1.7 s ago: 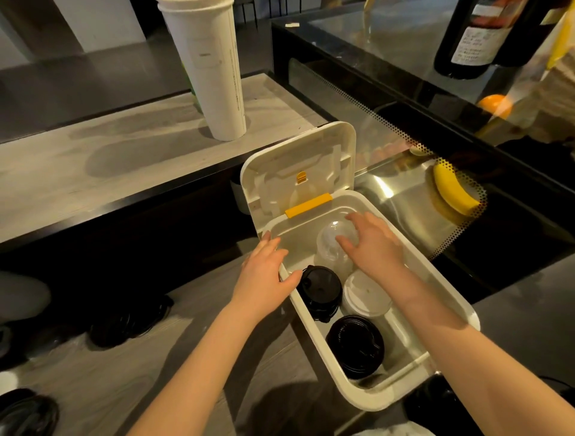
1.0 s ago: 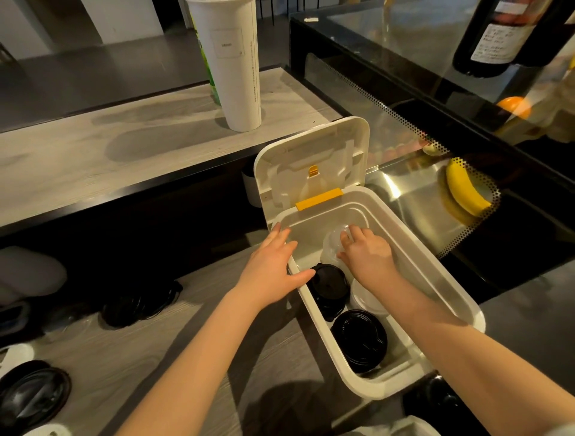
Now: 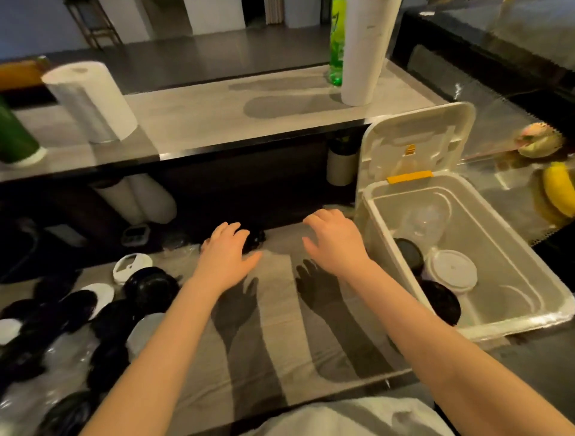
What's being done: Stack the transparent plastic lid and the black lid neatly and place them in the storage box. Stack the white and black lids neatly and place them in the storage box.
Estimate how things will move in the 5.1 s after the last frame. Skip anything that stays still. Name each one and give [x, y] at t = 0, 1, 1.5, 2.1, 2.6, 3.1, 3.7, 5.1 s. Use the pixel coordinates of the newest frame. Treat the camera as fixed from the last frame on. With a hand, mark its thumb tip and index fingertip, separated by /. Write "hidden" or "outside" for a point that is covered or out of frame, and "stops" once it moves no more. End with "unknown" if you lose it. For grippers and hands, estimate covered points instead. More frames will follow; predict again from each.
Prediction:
white cup lid: [146, 333] [169, 332] [87, 327] [26, 384] [68, 342] [217, 254] [380, 216] [418, 223]
black cup lid: [108, 364] [108, 364] [108, 364] [97, 365] [115, 322] [284, 256] [455, 249] [437, 303]
left hand: [260, 250]/[246, 226] [91, 358]/[83, 335] [33, 342]/[31, 332] outside [26, 356]/[20, 342] [199, 254]/[193, 240] [371, 203]/[372, 190] [401, 206]/[396, 209]
right hand: [304, 233]/[303, 217] [146, 356]/[147, 309] [81, 355]/[69, 305] [109, 378]/[103, 360] [124, 324]/[119, 303] [297, 256]/[303, 242] [463, 242]/[468, 231] [445, 262]/[441, 227]

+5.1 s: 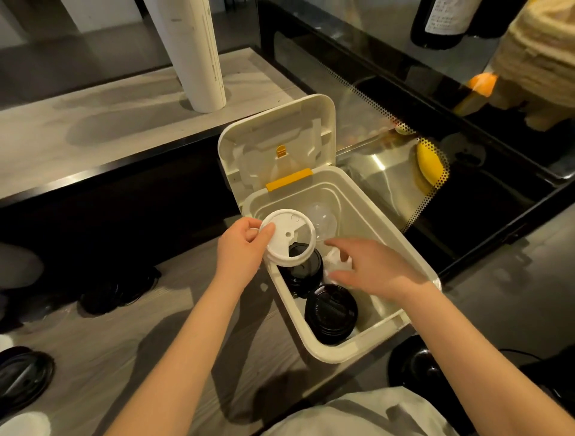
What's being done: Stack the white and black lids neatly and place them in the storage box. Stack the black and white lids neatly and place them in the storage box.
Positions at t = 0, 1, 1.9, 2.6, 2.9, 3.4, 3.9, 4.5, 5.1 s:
white cup lid: [287, 237] [340, 269] [344, 266] [344, 266] [344, 266] [344, 266] [344, 266] [344, 266] hidden
white cup lid: [25, 425] [25, 425] [25, 425] [25, 425] outside outside outside [168, 276] [340, 255]
black lid with flip tab: outside outside outside outside outside outside outside [116, 299] [285, 238]
left hand: [269, 222]/[267, 225] [285, 255]/[276, 234] [182, 304]/[164, 270] outside outside outside outside [137, 323]/[83, 265] [300, 263]/[268, 208]
right hand: [325, 271]/[319, 232] [356, 287]/[328, 241] [220, 280]/[214, 239] outside/[15, 434] outside/[23, 420] outside/[17, 421] outside [187, 264]/[215, 235] [338, 256]/[343, 231]

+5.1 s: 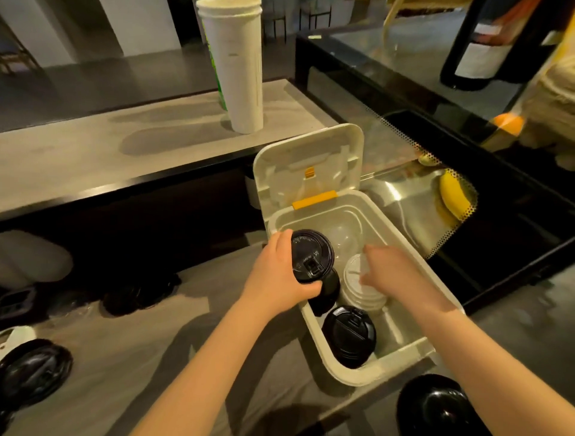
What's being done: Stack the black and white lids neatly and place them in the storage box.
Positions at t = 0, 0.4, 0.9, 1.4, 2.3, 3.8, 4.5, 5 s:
white cup lid: [363, 277] [364, 285] [382, 294] [382, 294] [382, 294] [382, 294] hidden hidden
black lid with flip tab: [310, 255] [303, 254] [307, 254] [324, 240] [326, 255] [346, 335] stops
white cup lid: hidden hidden hidden hidden [298, 251] [311, 263] [367, 264] [359, 284]
left hand: [323, 281]/[295, 225] [318, 278]/[290, 226] [320, 280]/[288, 216] [312, 244]/[295, 227] [305, 251]/[308, 250] [290, 249]/[298, 248] [325, 252]/[314, 235] [320, 284]/[298, 246]
right hand: [359, 278]/[364, 254] [359, 286]/[362, 266] [333, 240]/[338, 222] [329, 232]/[328, 217] [327, 258]/[328, 225] [347, 347]/[339, 297] [360, 280]/[366, 241] [357, 300]/[355, 259]

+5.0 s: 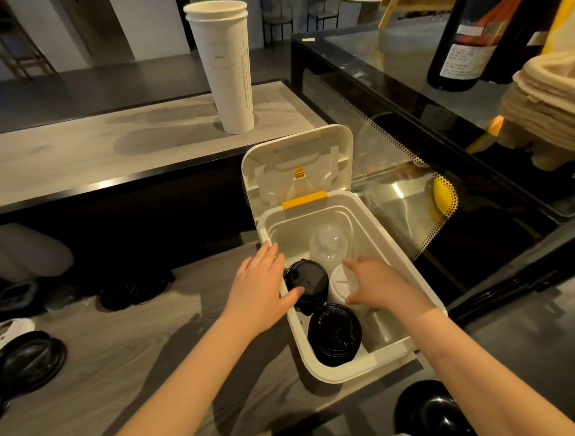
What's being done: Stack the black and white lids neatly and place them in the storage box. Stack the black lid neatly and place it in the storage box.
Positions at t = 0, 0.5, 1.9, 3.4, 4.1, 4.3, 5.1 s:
black lid with stopper: [153, 284] [153, 284] [146, 282] [303, 246] [301, 279] [301, 281] [310, 279]
black lid with stopper: [117, 296] [117, 296] [114, 287] [226, 241] [255, 242] [253, 243] [295, 241]
left hand: [304, 282]/[284, 245] [293, 280]/[276, 244] [123, 304]/[118, 271] [252, 257]/[211, 207] [278, 258]/[233, 212] [276, 259]/[231, 215] [311, 265]/[282, 199]
right hand: [343, 299]/[343, 259] [327, 287]/[341, 255] [140, 312]/[146, 276] [308, 235]/[314, 228] [298, 275]/[294, 260] [306, 294]/[296, 265] [296, 231]/[296, 220]

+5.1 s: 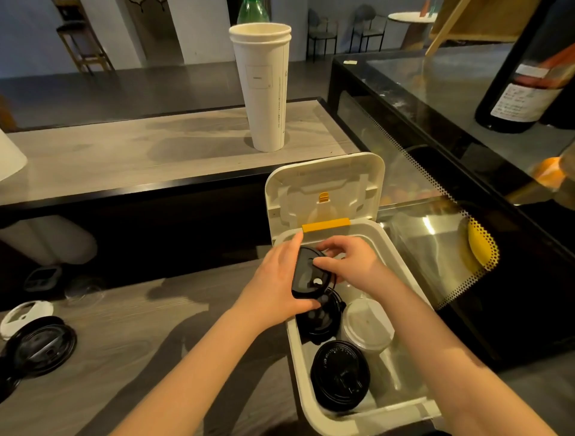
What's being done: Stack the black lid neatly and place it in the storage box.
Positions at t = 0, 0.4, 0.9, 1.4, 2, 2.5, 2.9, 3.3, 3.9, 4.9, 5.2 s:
black lid with stopper: [310, 272] [315, 298] [312, 307] [313, 307] [318, 308] stops
black lid with flip tab: [45, 348] [45, 348] [45, 348] [45, 348] [45, 348] [45, 348] [51, 344] [62, 350] outside outside outside
smooth black cup lid: outside outside outside outside outside outside outside outside outside outside [20, 341]
left hand: [324, 299]/[302, 225] [299, 294]/[283, 250] [298, 295]/[282, 251] [298, 295]/[283, 252] [154, 319]/[145, 285] outside outside outside outside outside outside
right hand: [313, 259]/[314, 247] [319, 282]/[320, 269] [310, 312]/[309, 292] [315, 317]/[320, 301] [183, 299]/[189, 268] [32, 383]/[53, 354] [15, 369]/[69, 321] [48, 350]/[63, 331] outside outside outside/[18, 308]

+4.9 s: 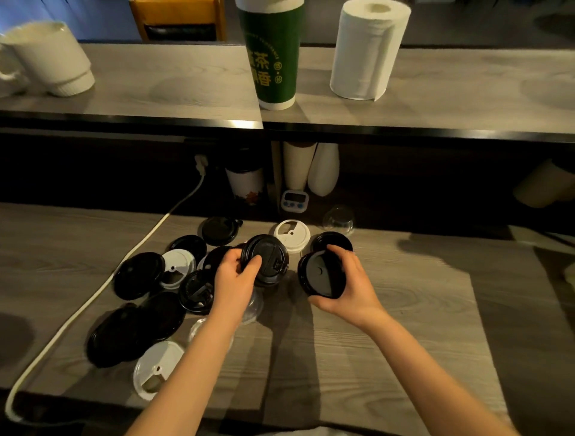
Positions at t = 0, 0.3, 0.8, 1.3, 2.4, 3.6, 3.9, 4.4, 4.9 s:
black lid with flip tab: [265, 260] [330, 257] [564, 274] outside outside outside outside outside outside
smooth black cup lid: [322, 273] [403, 268] outside outside outside outside outside outside hidden
left hand: [259, 255]/[256, 251] [321, 250]/[322, 246] [552, 265]/[557, 261] outside outside outside outside outside outside
right hand: [308, 299]/[325, 246] [380, 291]/[416, 237] outside outside outside outside outside outside outside

